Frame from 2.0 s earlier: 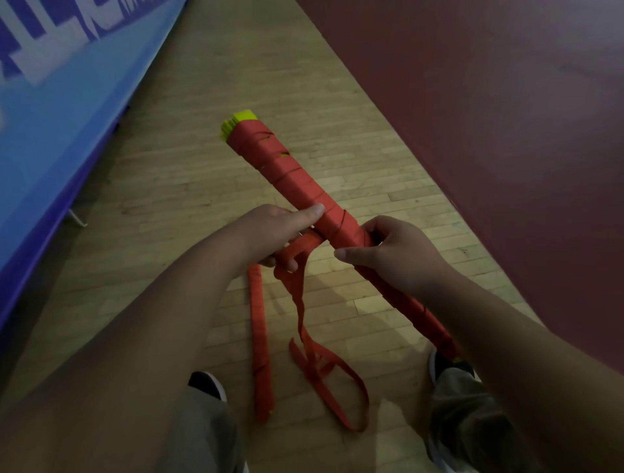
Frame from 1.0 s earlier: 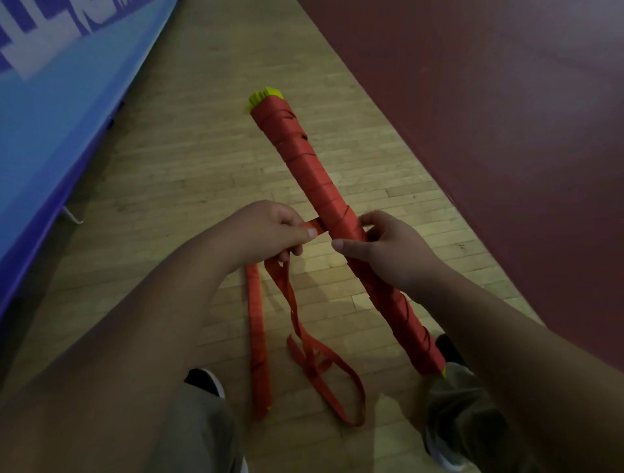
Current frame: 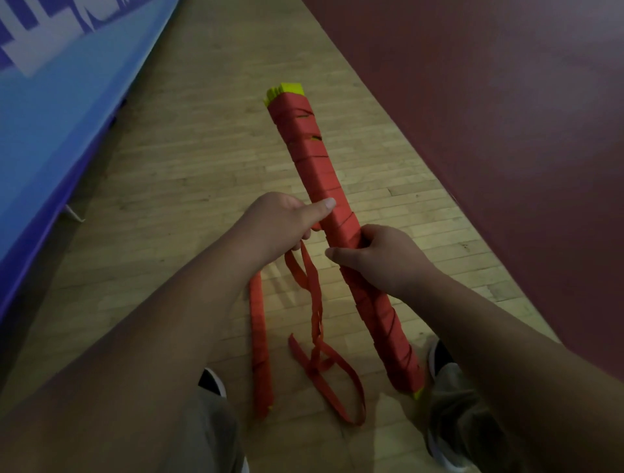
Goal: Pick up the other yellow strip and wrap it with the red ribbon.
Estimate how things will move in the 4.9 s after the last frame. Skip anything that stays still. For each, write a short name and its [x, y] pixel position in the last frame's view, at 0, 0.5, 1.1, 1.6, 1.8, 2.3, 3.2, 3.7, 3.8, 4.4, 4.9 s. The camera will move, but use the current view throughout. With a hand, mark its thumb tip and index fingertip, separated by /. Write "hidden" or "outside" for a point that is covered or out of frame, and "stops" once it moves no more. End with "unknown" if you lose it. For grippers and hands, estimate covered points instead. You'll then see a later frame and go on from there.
bundle of yellow strips wrapped in red: [345, 239] [342, 248] [331, 251] [323, 246] [328, 235] [347, 235] [344, 262] [337, 269] [342, 271] [354, 240] [351, 260]
red ribbon: [316, 307] [311, 309] [315, 311] [312, 306] [298, 308] [285, 309] [290, 317] [306, 310] [314, 309] [294, 308] [303, 307]
left hand: [332, 198]/[311, 233] [329, 201]/[313, 237] [302, 194]/[307, 219] [283, 176]/[299, 200] [277, 174]/[294, 202] [282, 199]/[284, 217] [320, 194]/[290, 235] [300, 189]/[301, 210] [303, 190]/[306, 211] [304, 194]/[292, 223] [322, 185]/[303, 224]
right hand: [329, 249]/[346, 249] [321, 262]/[339, 261] [326, 244]/[319, 261] [327, 253]/[307, 270] [335, 253]/[320, 258] [337, 246]/[346, 246] [328, 281]/[336, 261] [328, 260]/[322, 267] [332, 261]/[321, 267] [336, 263]/[353, 241] [321, 271]/[344, 245]

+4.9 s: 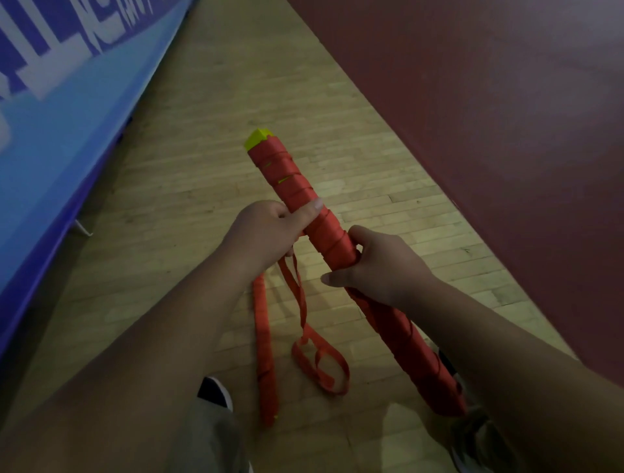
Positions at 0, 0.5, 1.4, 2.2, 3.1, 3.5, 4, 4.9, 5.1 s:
bundle of yellow strips wrapped in red: [349, 267] [340, 272] [349, 281] [337, 280] [350, 260] [357, 269] [358, 272] [353, 288] [352, 284]
left hand: [318, 195]/[302, 233] [308, 189]/[305, 222] [307, 200]/[299, 234] [321, 206]/[307, 239] [310, 197]/[304, 224] [318, 248]/[307, 254] [314, 245]/[305, 254] [331, 202]/[314, 235] [331, 200]/[314, 234]
right hand: [320, 278]/[342, 252] [315, 271]/[327, 264] [322, 284]/[338, 260] [327, 299]/[330, 276] [336, 261]/[334, 249] [330, 276]/[336, 250] [328, 276]/[338, 252] [322, 279]/[337, 255] [322, 275]/[339, 254]

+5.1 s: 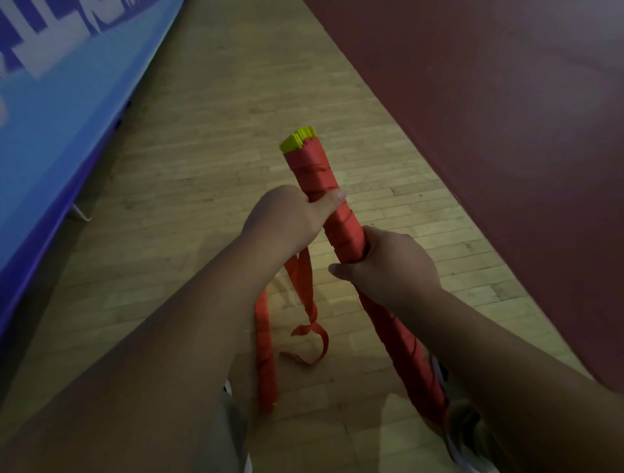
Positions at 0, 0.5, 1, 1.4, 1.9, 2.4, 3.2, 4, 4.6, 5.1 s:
bundle of yellow strips wrapped in red: [360, 273] [351, 244] [361, 263] [350, 275] [351, 262] [376, 265] [359, 290] [359, 279] [370, 272] [369, 277]
red ribbon: [306, 295] [315, 281] [297, 289] [298, 294] [316, 287] [288, 275] [306, 286] [307, 257] [282, 270] [275, 279]
left hand: [341, 187]/[322, 221] [316, 163]/[314, 202] [317, 181]/[309, 213] [331, 177]/[310, 220] [327, 166]/[319, 207] [309, 171]/[300, 208] [323, 184]/[300, 228] [300, 161]/[304, 200] [299, 177]/[293, 215] [298, 213]/[295, 208]
right hand: [329, 263]/[346, 242] [351, 251]/[336, 238] [332, 268]/[346, 252] [322, 282]/[335, 255] [336, 268]/[331, 258] [339, 262]/[357, 242] [327, 287]/[347, 267] [339, 254]/[333, 241] [335, 257]/[345, 231] [335, 253]/[341, 239]

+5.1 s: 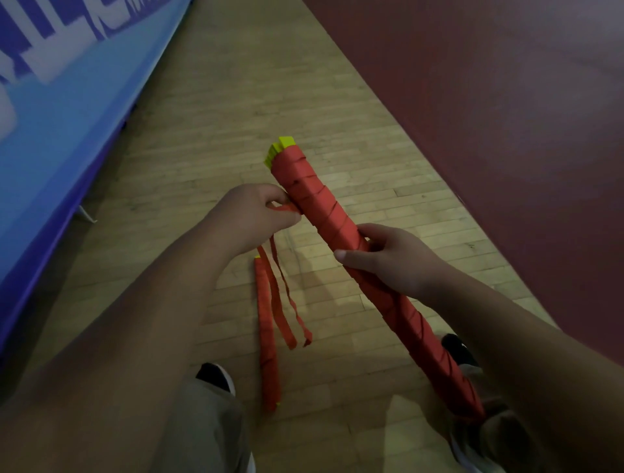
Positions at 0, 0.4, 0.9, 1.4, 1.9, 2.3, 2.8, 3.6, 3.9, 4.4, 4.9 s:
bundle of yellow strips wrapped in red: [371, 275] [364, 269] [353, 271] [350, 273] [358, 286] [358, 286] [367, 294] [346, 307] [344, 310] [351, 298] [357, 302]
red ribbon: [277, 278] [284, 262] [288, 271] [297, 248] [291, 260] [282, 265] [286, 280] [293, 263] [286, 251] [279, 261] [271, 264]
left hand: [300, 213]/[297, 207] [288, 201]/[284, 215] [295, 166]/[289, 203] [288, 142]/[298, 178] [287, 156]/[299, 185] [287, 195]/[298, 211] [293, 218]/[300, 224] [310, 192]/[309, 211] [293, 192]/[295, 210] [286, 193]/[291, 211] [291, 211]/[292, 223]
right hand: [337, 251]/[342, 238] [330, 255]/[343, 228] [321, 280]/[341, 254] [339, 253]/[324, 258] [341, 238]/[321, 251] [337, 265]/[335, 262] [334, 283]/[339, 264] [316, 293]/[323, 286] [319, 268]/[312, 271] [331, 247]/[319, 262] [321, 263]/[328, 256]

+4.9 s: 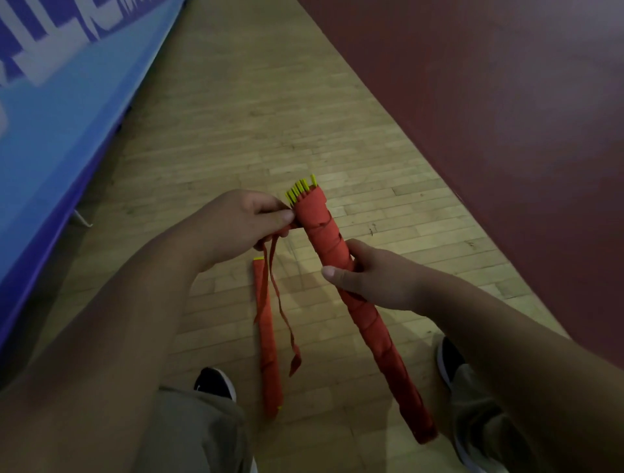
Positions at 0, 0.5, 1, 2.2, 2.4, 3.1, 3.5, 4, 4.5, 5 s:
bundle of yellow strips wrapped in red: [360, 305] [344, 305] [344, 298] [358, 313] [356, 310] [355, 312] [355, 310] [353, 298] [364, 302] [373, 315]
red ribbon: [271, 268] [289, 275] [285, 256] [277, 254] [274, 244] [275, 250] [285, 272] [266, 196] [260, 249] [271, 254]
left hand: [291, 213]/[292, 226] [324, 185]/[300, 215] [287, 172]/[291, 196] [294, 192]/[295, 217] [293, 195]/[291, 217] [295, 206]/[286, 228] [308, 178]/[292, 215] [273, 150]/[297, 169] [267, 180]/[274, 207] [300, 183]/[280, 228]
right hand: [322, 266]/[330, 258] [307, 265]/[321, 250] [319, 272]/[312, 266] [319, 279]/[325, 273] [323, 279]/[318, 273] [316, 281]/[324, 279] [310, 277]/[326, 273] [344, 285]/[317, 274] [333, 279]/[334, 267] [328, 287]/[345, 267]

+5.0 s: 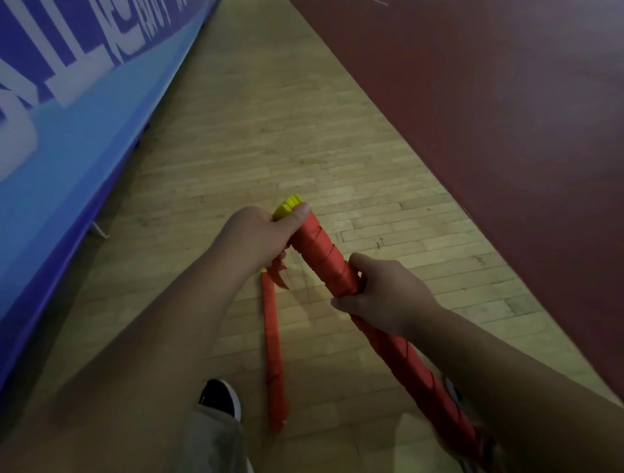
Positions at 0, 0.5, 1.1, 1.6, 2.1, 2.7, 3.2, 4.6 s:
bundle of yellow strips wrapped in red: [376, 330] [355, 313] [341, 309] [360, 313] [365, 320] [347, 318] [350, 322] [350, 306]
red ribbon: [278, 268] [283, 256] [278, 247] [261, 241] [269, 261] [279, 242] [261, 247] [261, 242]
left hand: [306, 201]/[287, 243] [309, 190]/[294, 226] [276, 173]/[288, 200] [270, 196]/[278, 224] [292, 197]/[286, 241] [288, 180]/[285, 220] [280, 184]/[273, 232] [284, 191]/[287, 197]
right hand: [332, 301]/[349, 281] [326, 303]/[340, 300] [333, 308]/[322, 304] [322, 300]/[339, 291] [321, 310]/[345, 296] [324, 315]/[322, 305] [334, 323]/[335, 301] [326, 311]/[331, 286]

